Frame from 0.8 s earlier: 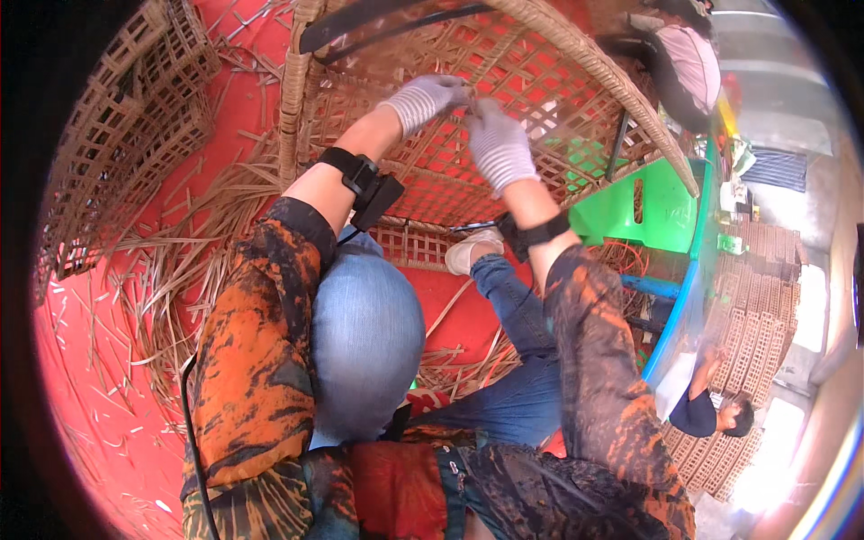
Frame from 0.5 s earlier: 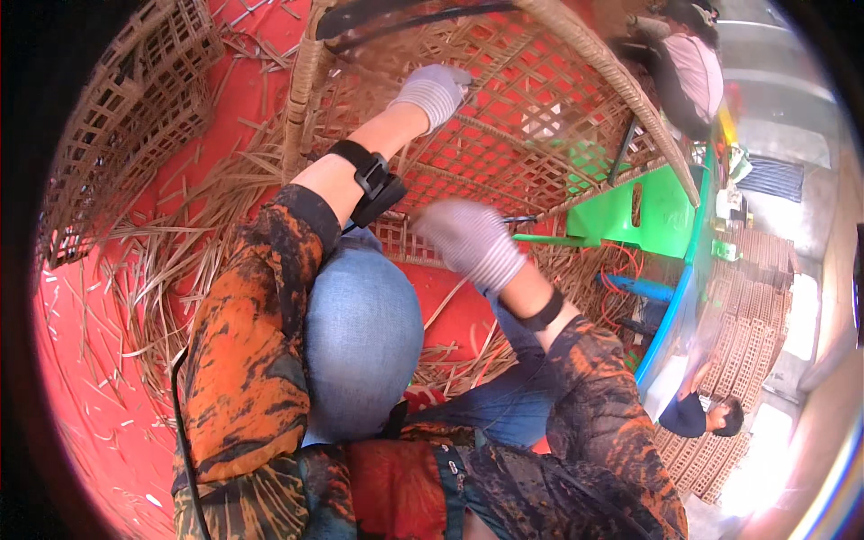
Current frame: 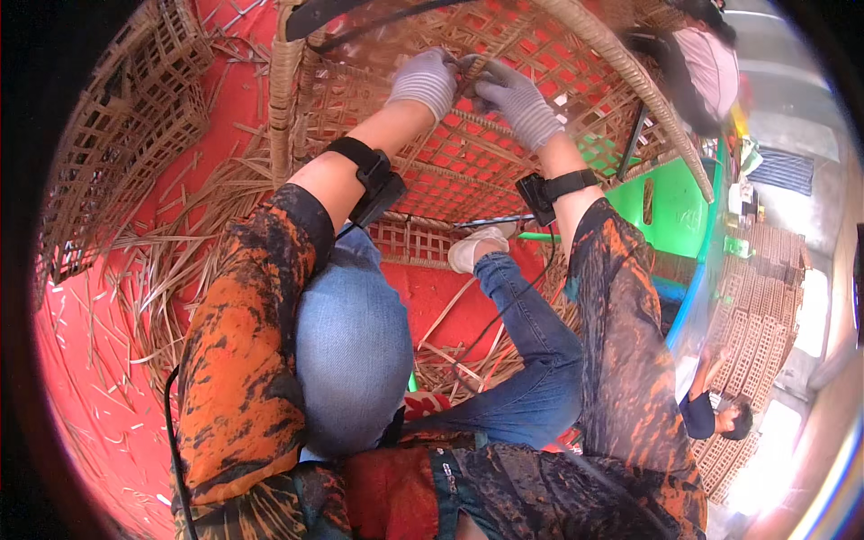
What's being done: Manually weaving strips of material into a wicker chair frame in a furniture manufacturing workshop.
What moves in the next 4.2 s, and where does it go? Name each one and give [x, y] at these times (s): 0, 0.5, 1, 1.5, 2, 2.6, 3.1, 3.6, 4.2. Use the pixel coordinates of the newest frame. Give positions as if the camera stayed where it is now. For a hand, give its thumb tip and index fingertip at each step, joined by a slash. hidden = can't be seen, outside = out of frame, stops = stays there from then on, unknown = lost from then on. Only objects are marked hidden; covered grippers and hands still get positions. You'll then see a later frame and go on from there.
long brown wicker strip: [459, 84] [459, 103] [488, 275] [399, 294] [433, 207] [510, 273] [423, 290] [424, 276] [503, 253]
left hand: [455, 65]/[447, 63] [456, 75]/[444, 75] [459, 87]/[452, 77] [439, 82]/[441, 78] [442, 84]/[437, 76] [475, 98]/[453, 80] [434, 86]/[440, 81] [443, 82]/[439, 80] [467, 113]/[444, 119]
right hand: [479, 80]/[468, 69] [479, 125]/[483, 119] [510, 446]/[511, 438] [593, 206]/[588, 188] [468, 89]/[465, 78] [549, 417]/[556, 413] [574, 292]/[573, 275] [459, 91]/[452, 86] [522, 393]/[522, 391]

